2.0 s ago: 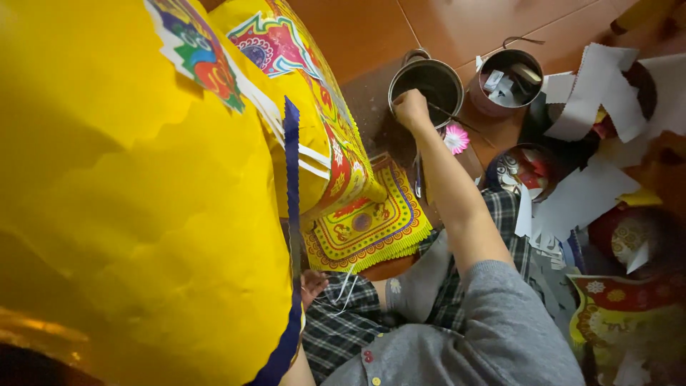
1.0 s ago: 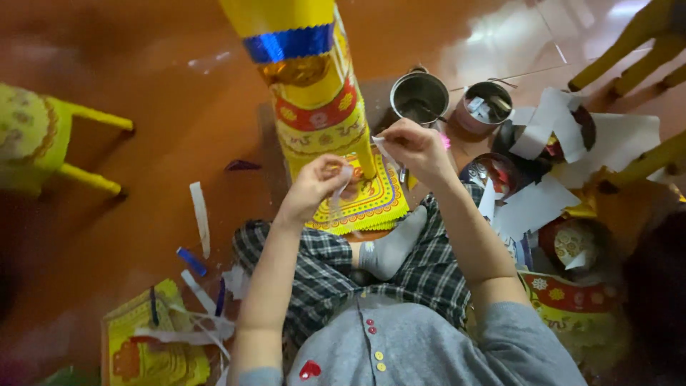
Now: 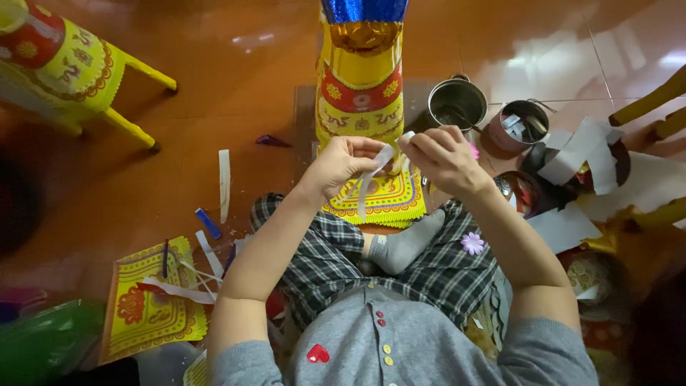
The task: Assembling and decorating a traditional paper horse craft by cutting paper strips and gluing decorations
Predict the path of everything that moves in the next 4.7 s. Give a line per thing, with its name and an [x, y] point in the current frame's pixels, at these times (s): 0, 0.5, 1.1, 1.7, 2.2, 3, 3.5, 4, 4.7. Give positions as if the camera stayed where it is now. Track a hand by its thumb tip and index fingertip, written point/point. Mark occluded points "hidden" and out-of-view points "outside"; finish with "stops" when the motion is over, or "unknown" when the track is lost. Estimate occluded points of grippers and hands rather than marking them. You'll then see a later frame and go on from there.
white slit paper strip: [366, 184] [359, 188] [314, 99] hidden hidden [343, 88] [339, 92] [333, 98] [340, 108]
white slit paper strip: [404, 148] [392, 147] [408, 102] [396, 95] [394, 91] [391, 95] [388, 95] [383, 90] [388, 93]
left hand: [384, 164]/[387, 148] [380, 169]/[384, 150] [304, 37]/[300, 19] [322, 29]/outside [333, 51]/[310, 0] [321, 48]/outside [320, 52]/[311, 5] [318, 56]/[311, 14] [300, 123]/[284, 107]
right hand: [410, 144]/[402, 146] [393, 160]/[390, 163] [425, 56]/[420, 57] [408, 5]/outside outside [416, 39]/[407, 6] [411, 44]/[408, 12] [407, 48]/[401, 19] unknown

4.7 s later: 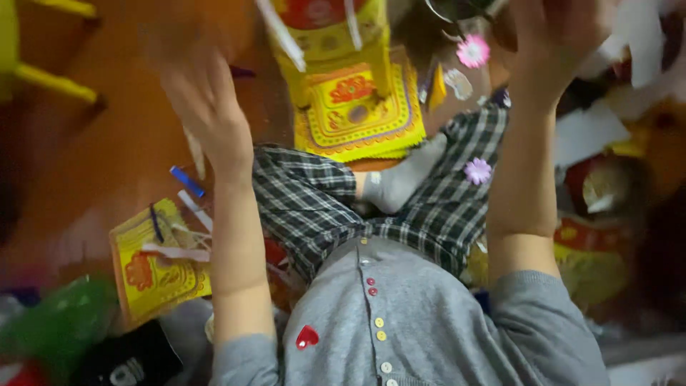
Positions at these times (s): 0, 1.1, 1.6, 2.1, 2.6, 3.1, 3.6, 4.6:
paper eye cutout: hidden hidden hidden hidden hidden [373, 122] [291, 104] outside
paper eye cutout: hidden hidden hidden hidden [548, 64] [377, 122] [396, 98] outside
left hand: [224, 60]/[194, 36] [426, 181]/[425, 183] [425, 179]/[421, 182] [429, 177]/[423, 182] [423, 176]/[422, 175] [378, 129]/[374, 112] [291, 108]/[287, 103] outside

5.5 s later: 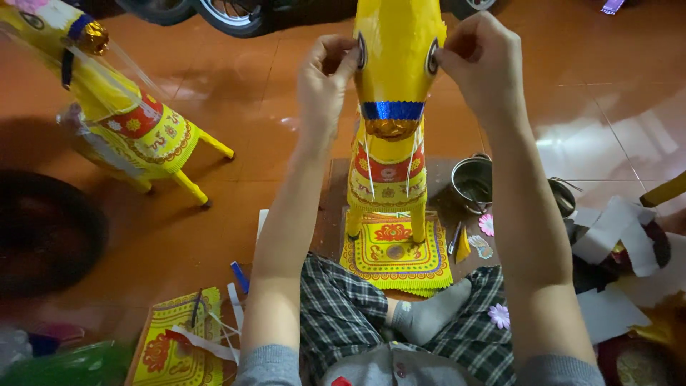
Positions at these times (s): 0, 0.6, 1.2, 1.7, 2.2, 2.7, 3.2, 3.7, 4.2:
paper eye cutout: [433, 57] [434, 53] [434, 56] [434, 57] [454, 40] stops
left hand: [357, 53]/[354, 45] [358, 87]/[359, 42] [346, 83]/[357, 44] [358, 91]/[362, 58] [302, 188]/[301, 186] [325, 264]/[320, 261] [355, 264]/[352, 260] [281, 312]/[283, 306] [285, 317]/[289, 324]
right hand: [441, 52]/[450, 47] [434, 58]/[434, 45] [447, 58]/[439, 44] [443, 81]/[431, 65] [468, 148]/[460, 132] [413, 298]/[408, 296] [391, 303]/[394, 303] [396, 306]/[396, 302] [398, 308]/[398, 306]

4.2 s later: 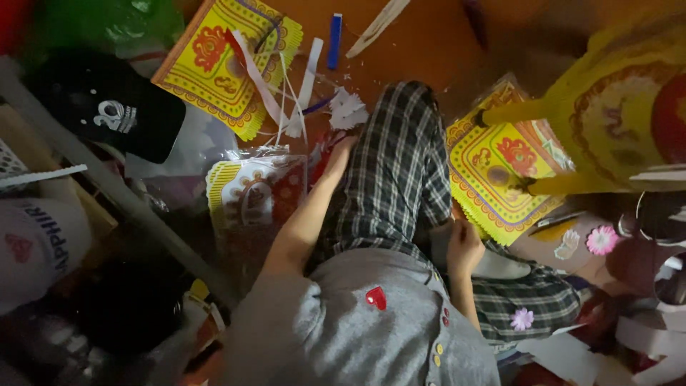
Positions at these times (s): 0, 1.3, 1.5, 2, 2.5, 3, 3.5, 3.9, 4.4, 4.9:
white fringed paper cutout: hidden [507, 242] [542, 252] outside hidden hidden hidden hidden hidden hidden
left hand: [360, 131]/[355, 135] [503, 241]/[495, 240] [545, 261]/[556, 238] [683, 292]/outside unknown
right hand: [458, 223]/[460, 221] [509, 250]/[521, 239] [555, 257]/[555, 260] outside unknown

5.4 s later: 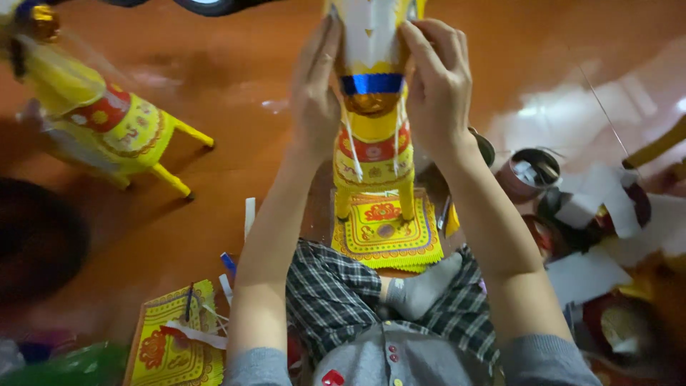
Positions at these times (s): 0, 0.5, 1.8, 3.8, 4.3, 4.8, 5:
small white paper piece: hidden hidden hidden hidden [604, 304] [380, 264] [375, 277]
small white paper piece: hidden hidden hidden hidden [604, 304] [380, 264] [375, 277]
left hand: [335, 62]/[335, 24] [328, 64]/[340, 28] [315, 84]/[323, 58] unknown
right hand: [418, 50]/[404, 25] [425, 69]/[407, 28] [429, 71]/[417, 60] [631, 335]/[634, 341] [608, 306]/[606, 308] [386, 264]/[388, 270] [377, 276]/[382, 282]

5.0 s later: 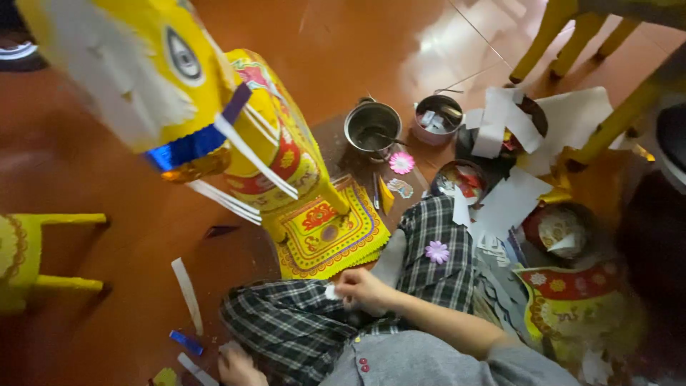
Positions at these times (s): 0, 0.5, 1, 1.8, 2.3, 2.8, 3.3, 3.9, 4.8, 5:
small white paper piece: [332, 292] [344, 290] [335, 292] [341, 294] [340, 293] [340, 292] [339, 291] [295, 289] hidden hidden
small white paper piece: [332, 292] [346, 290] [339, 291] [344, 294] [343, 293] [343, 291] [342, 291] [351, 265] [363, 143] [360, 141]
left hand: [218, 342]/[226, 345] [343, 285]/[342, 283] [340, 291]/[338, 284] [342, 291]/[340, 294] [341, 291]/[338, 293] [341, 291]/[338, 294] [340, 289]/[339, 292] [298, 290]/[295, 284] [270, 301]/[261, 290] [266, 294]/[263, 285]
right hand: [334, 290]/[341, 294] [341, 286]/[351, 292] [341, 292]/[347, 294] [343, 290]/[348, 293] [341, 291]/[348, 294] [341, 291]/[348, 293] [341, 290]/[346, 291] [354, 264]/[351, 258] [364, 141]/[363, 140] [365, 141]/[360, 141]

